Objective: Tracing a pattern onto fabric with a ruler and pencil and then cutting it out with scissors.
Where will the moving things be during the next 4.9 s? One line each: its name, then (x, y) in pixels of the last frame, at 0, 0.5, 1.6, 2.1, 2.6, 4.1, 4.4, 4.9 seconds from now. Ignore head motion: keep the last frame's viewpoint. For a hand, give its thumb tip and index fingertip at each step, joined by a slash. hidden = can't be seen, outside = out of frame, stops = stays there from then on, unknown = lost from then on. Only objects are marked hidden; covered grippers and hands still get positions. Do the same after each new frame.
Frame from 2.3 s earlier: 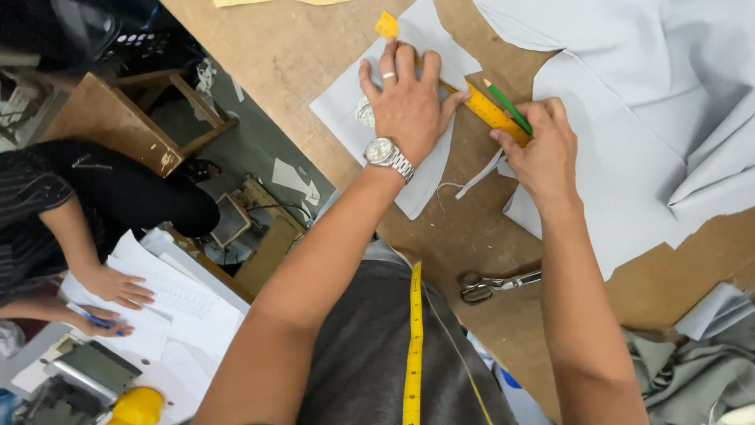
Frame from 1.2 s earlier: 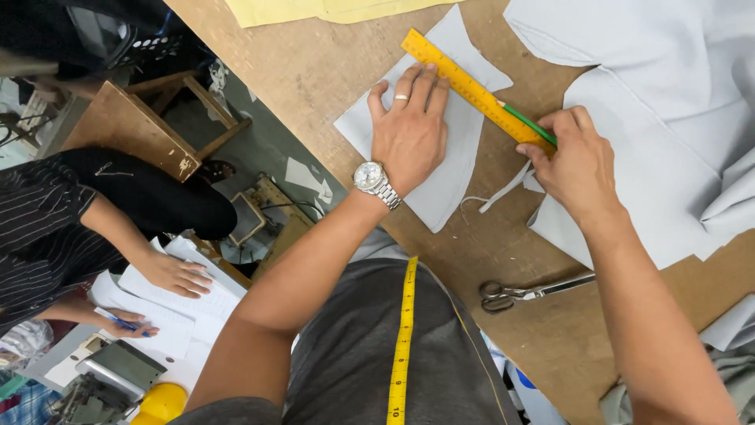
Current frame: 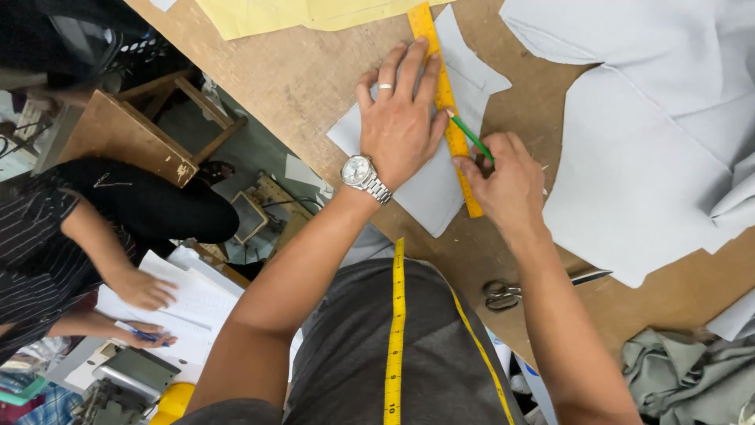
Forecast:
yellow ruler: (448, 111) (449, 105) (446, 106) (477, 102) (483, 175) (395, 123) stops
green pencil: (471, 136) (498, 132) (479, 136) (508, 154) (498, 199) (336, 178) stops
small light grey fabric piece: (425, 123) (425, 123) (425, 123) (425, 124) (416, 121) (409, 115) stops
left hand: (447, 109)/(433, 58) (447, 103)/(434, 53) (439, 101)/(429, 54) (414, 153)/(437, 120) (430, 189)/(456, 163) (332, 190)/(344, 162) (329, 189)/(344, 160) (329, 188)/(350, 160)
right hand: (458, 159)/(483, 160) (479, 136)/(491, 138) (459, 143)/(486, 136) (482, 171)/(495, 169) (454, 202)/(467, 201) (367, 154)/(424, 91) stops

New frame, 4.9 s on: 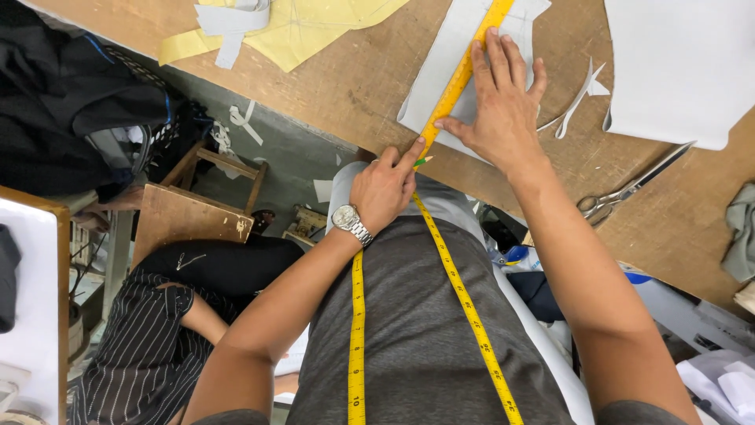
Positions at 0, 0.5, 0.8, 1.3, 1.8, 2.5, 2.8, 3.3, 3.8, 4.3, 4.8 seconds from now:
yellow ruler: (457, 85) (457, 82) (456, 83) (464, 78) (465, 76) (463, 79) (463, 75) (462, 76) (465, 85) (465, 75) (490, 66)
green pencil: (416, 163) (417, 162) (411, 110) (422, 98) (429, 91) (438, 82) (442, 78) (422, 78) (410, 111) (398, 142) (454, 130)
small light grey fabric piece: (472, 68) (472, 68) (472, 69) (481, 60) (486, 61) (481, 69) (486, 64) (491, 66) (489, 72) (492, 70) (485, 78)
left hand: (409, 174)/(422, 139) (409, 173)/(422, 139) (429, 120)/(411, 88) (430, 107)/(419, 82) (443, 21)/(455, 5) (397, 118)/(411, 105) (431, 104)/(427, 97) (412, 95)/(421, 73) (443, 50)/(451, 44) (382, 151)/(397, 143) (453, 138)/(450, 124)
right hand: (438, 123)/(478, 43) (437, 123)/(476, 41) (437, 124)/(468, 40) (440, 120)/(465, 69) (440, 120)/(467, 70) (444, 119)/(470, 70) (452, 117)/(461, 46) (450, 118)/(472, 68) (456, 111)/(475, 73) (444, 107)/(475, 62) (465, 152)/(471, 117)

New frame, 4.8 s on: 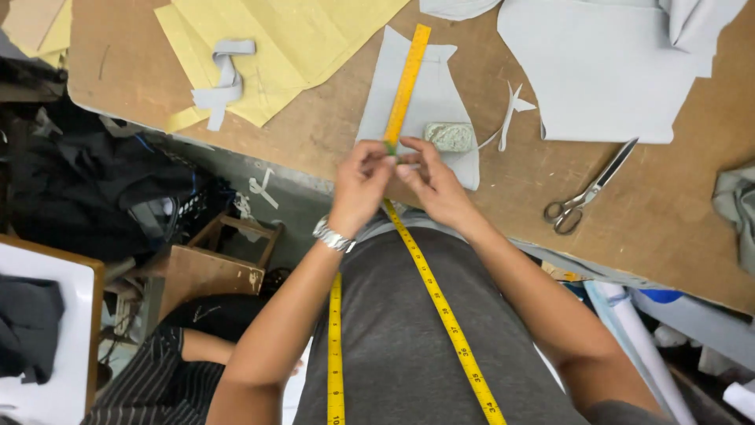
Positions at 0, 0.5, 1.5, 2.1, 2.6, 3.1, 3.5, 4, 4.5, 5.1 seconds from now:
yellow ruler: (405, 94) (391, 89) (392, 90) (392, 94) (392, 94) (392, 94) (388, 101) (323, 75) (315, 97) (315, 97)
green pencil: (392, 150) (450, 90) (467, 88) (462, 94) (471, 90) (463, 100) (467, 93) (465, 89) (462, 97) (435, 117)
left hand: (392, 157)/(389, 146) (410, 111)/(408, 90) (438, 74)/(449, 64) (412, 91)/(411, 97) (426, 77)/(436, 75) (415, 96)/(418, 99) (427, 72)/(446, 59) (354, 89)/(359, 75) (411, 99)/(417, 98) (401, 128)/(402, 128)
right hand: (401, 166)/(404, 138) (477, 103)/(460, 88) (487, 96)/(475, 86) (485, 103)/(468, 90) (488, 98)/(477, 87) (485, 107)/(470, 96) (485, 102)/(472, 90) (482, 98)/(471, 88) (481, 104)/(467, 93) (468, 119)/(446, 108)

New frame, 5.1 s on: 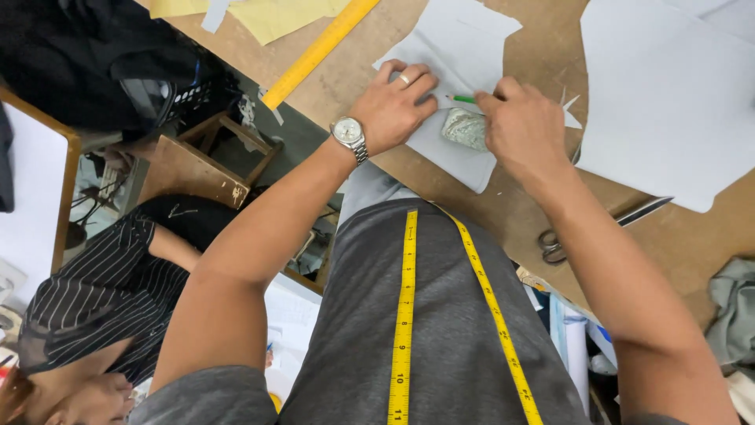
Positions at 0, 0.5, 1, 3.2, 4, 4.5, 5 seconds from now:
green pencil: (466, 99) (546, 151) (489, 168) outside (477, 139) (497, 169) (500, 161)
small light grey fabric piece: (453, 85) (453, 85) (448, 100) (510, 142) (434, 138) (458, 164) (469, 182)
grey-green stone weight: (467, 130) (481, 134) (327, 38) (302, 61) stops
left hand: (424, 100)/(425, 101) (459, 147)/(488, 112) (347, 53)/(321, 12) (508, 153)/(497, 133) (408, 186)/(392, 172) (416, 182)/(404, 188) (456, 237)/(450, 224)
right hand: (501, 115)/(482, 93) (549, 163)/(557, 151) (485, 174)/(488, 142) outside (476, 160)/(487, 141) (480, 188)/(482, 177) (487, 178)/(484, 170)

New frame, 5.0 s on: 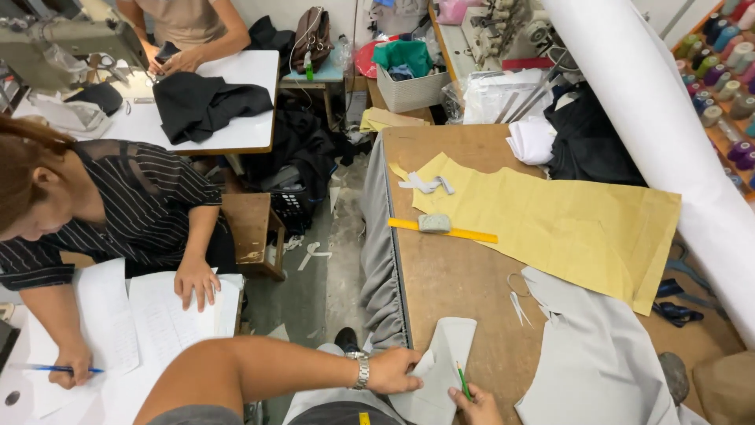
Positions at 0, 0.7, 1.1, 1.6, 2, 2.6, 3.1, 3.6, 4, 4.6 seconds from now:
yellow ruler: (444, 230) (444, 230) (444, 230) (444, 230) (452, 231) (431, 255) (440, 233) (457, 186) (470, 153) (470, 153)
green pencil: (464, 382) (465, 380) (453, 375) (458, 371) (466, 392) (475, 392) (458, 397) (468, 402) outside outside
small light grey fabric piece: (440, 373) (448, 355) (444, 344) (443, 348) (444, 370) (458, 382) (441, 377) (454, 374) outside outside
grey-green stone weight: (434, 223) (434, 223) (434, 223) (434, 223) (439, 225) (425, 253) (419, 220) (447, 178) (467, 148) (467, 148)
left hand: (424, 383)/(422, 375) (429, 330)/(424, 322) (442, 335)/(440, 324) (431, 313)/(433, 304) (428, 246)/(440, 219) (425, 259)/(432, 258) (412, 221)/(422, 213) (510, 188)/(501, 169) (474, 243)/(506, 225) outside/(561, 416)
right hand: (450, 386)/(447, 385) (454, 379)/(457, 388) (445, 375)/(452, 374) (444, 371)/(454, 371) (453, 384)/(457, 392) (461, 382)/(460, 404) (451, 379)/(445, 402) (460, 379)/(460, 394) outside outside

